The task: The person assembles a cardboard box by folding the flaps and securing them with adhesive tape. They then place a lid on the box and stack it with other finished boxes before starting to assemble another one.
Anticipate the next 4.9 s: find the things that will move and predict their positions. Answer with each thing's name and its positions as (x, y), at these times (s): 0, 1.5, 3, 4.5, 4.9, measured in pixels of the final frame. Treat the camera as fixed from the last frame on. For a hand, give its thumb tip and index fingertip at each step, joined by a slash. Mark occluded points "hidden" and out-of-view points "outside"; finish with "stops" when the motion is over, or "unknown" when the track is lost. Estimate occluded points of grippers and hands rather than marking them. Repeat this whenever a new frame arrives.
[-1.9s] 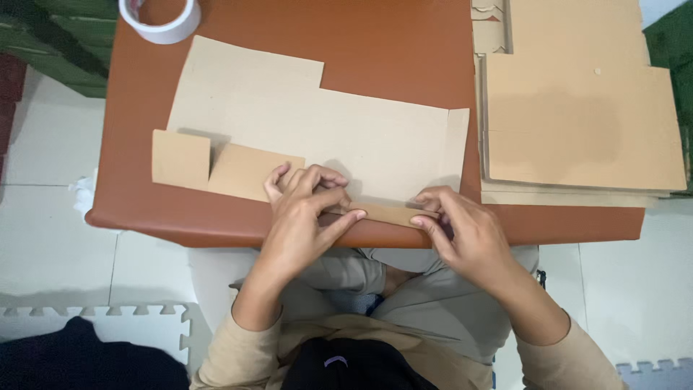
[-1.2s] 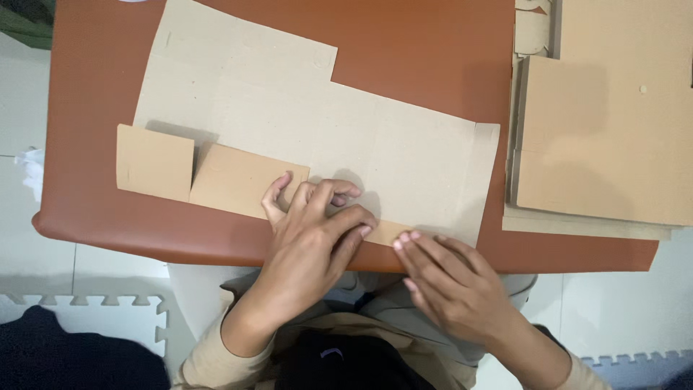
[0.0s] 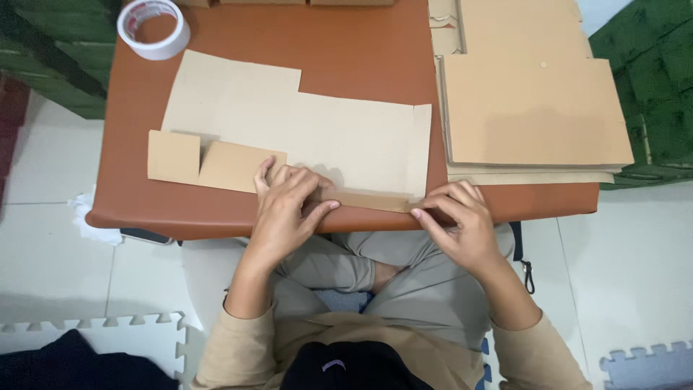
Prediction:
brown cardboard box blank: (295, 141) (296, 138) (356, 128) (348, 138) (349, 137)
left hand: (339, 205)/(329, 193) (404, 225)/(409, 186) (288, 194)/(291, 161) (309, 168)/(314, 168) (268, 192)/(271, 166)
right hand: (413, 214)/(416, 210) (411, 207)/(416, 201) (406, 188)/(395, 182) (337, 196)/(339, 180) (312, 196)/(315, 177)

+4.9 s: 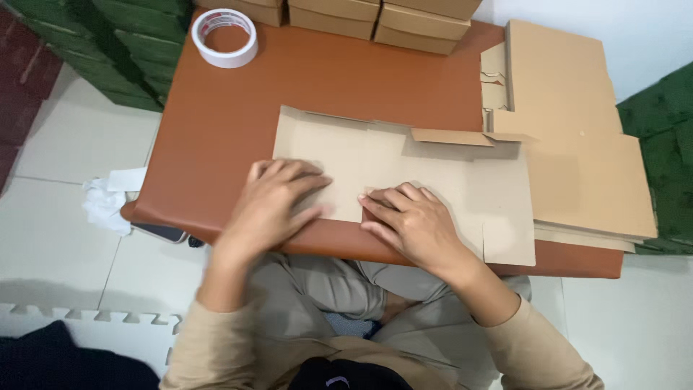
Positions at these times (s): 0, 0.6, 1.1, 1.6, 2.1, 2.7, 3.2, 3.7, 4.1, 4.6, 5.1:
brown cardboard box blank: (409, 173) (405, 178) (409, 177) (409, 173) (400, 170) (391, 168) (402, 172) (402, 171) (403, 170) (370, 177) (358, 179)
left hand: (320, 212)/(326, 187) (292, 239)/(298, 182) (290, 220)/(289, 195) (296, 193)/(289, 191) (285, 190)/(290, 188) (236, 205)/(266, 173) (269, 189)/(259, 192) (269, 183)/(265, 170) (265, 175)/(273, 160) (235, 201)/(228, 193) (350, 248)/(360, 221)
right hand: (364, 224)/(366, 205) (343, 219)/(344, 201) (350, 215)/(351, 201) (347, 197)/(349, 188) (367, 214)/(349, 205) (294, 208)/(288, 197) (278, 197)/(285, 194) (286, 187)/(284, 179) (276, 208)/(267, 193) (411, 279)/(413, 217) (425, 246)/(411, 232)

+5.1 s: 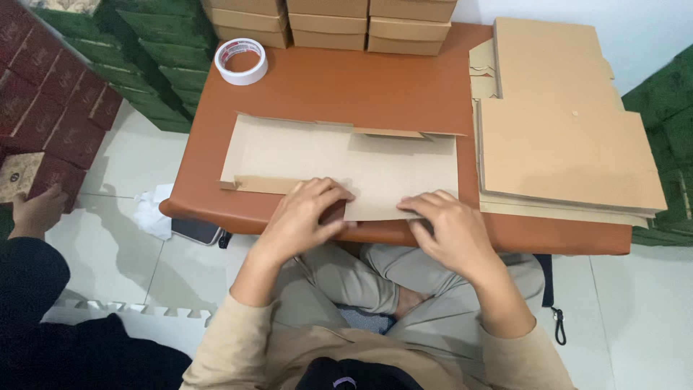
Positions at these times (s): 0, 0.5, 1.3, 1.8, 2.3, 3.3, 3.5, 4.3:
left hand: (344, 227)/(352, 202) (356, 194)/(346, 162) (342, 187)/(356, 184) (343, 186)/(354, 186) (418, 225)/(420, 204) (418, 197)/(418, 184) (414, 194)/(403, 150) (360, 195)/(355, 179)
right hand: (411, 221)/(399, 211) (410, 188)/(418, 189) (356, 218)/(354, 206) (436, 217)/(432, 213) (457, 226)/(440, 209) (433, 220)/(422, 208) (460, 217)/(446, 206) (456, 211)/(465, 210)

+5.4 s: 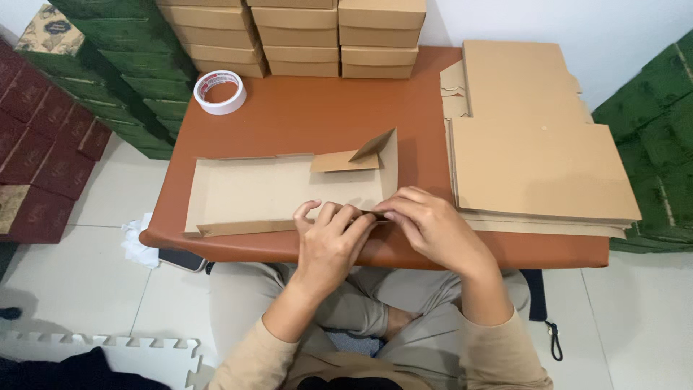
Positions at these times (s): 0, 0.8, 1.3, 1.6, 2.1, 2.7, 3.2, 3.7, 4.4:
left hand: (371, 222)/(370, 223) (376, 231)/(377, 234) (375, 236)/(374, 237) (373, 232)/(376, 232) (376, 230)/(381, 231) (371, 237)/(375, 246) (375, 245)/(376, 247) (373, 242)/(377, 240) (371, 245)/(377, 240)
right hand: (386, 210)/(376, 214) (391, 216)/(378, 219) (392, 221)/(376, 223) (393, 222)/(377, 221) (396, 220)/(380, 222) (386, 224)/(375, 228) (385, 230)/(375, 232) stops

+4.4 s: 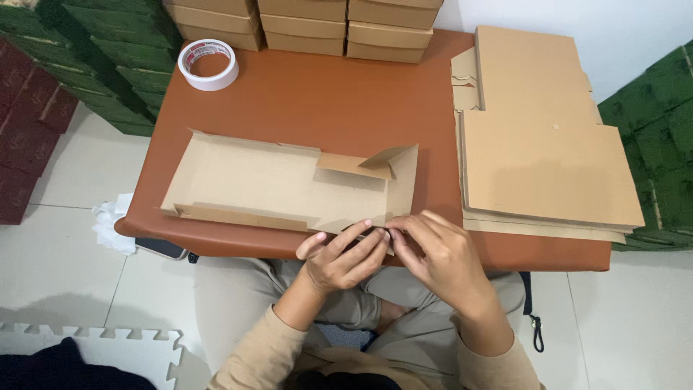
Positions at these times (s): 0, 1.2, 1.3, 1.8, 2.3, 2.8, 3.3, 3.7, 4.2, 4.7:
brown cardboard box blank: (296, 187) (293, 184) (301, 176) (306, 172) (304, 173) (320, 176) (362, 171) (361, 171) (359, 171) (354, 173)
left hand: (382, 247)/(388, 242) (376, 234)/(378, 242) (378, 237)/(378, 244) (373, 236)/(381, 226) (360, 234)/(366, 242) (284, 237)/(300, 245) (324, 223)/(326, 219) (368, 273)/(338, 230) (336, 255)/(323, 275) (317, 243)/(311, 254)
right hand: (394, 231)/(385, 229) (391, 230)/(380, 235) (386, 225)/(373, 226) (393, 222)/(391, 234) (381, 222)/(384, 222) (429, 230)/(411, 235) (356, 267)/(357, 264) (384, 236)/(362, 229) (363, 225)/(353, 224) (381, 250)/(373, 250)

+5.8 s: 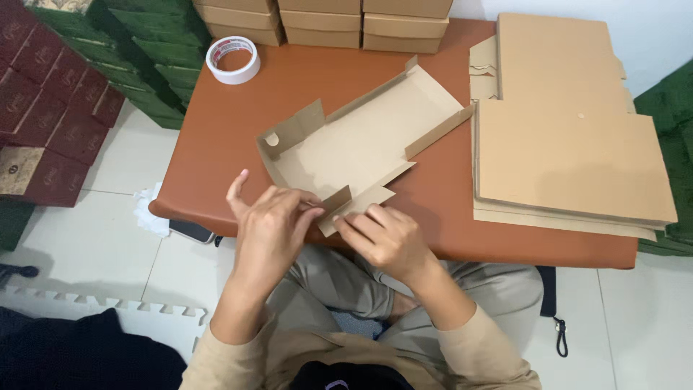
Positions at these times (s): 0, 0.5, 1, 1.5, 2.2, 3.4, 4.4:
brown cardboard box blank: (360, 144) (358, 140) (352, 140) (350, 141) (351, 145) (341, 141) (337, 135)
left hand: (319, 209)/(316, 205) (315, 205)/(318, 208) (314, 206)/(319, 207) (318, 202)/(316, 206) (317, 206)/(317, 209) (323, 215)/(325, 210) (302, 222)/(308, 218)
right hand: (340, 223)/(340, 226) (333, 212)/(331, 219) (331, 216)/(329, 225) (334, 213)/(329, 221) (332, 219)/(331, 227) (335, 222)/(332, 222) (316, 210)/(319, 212)

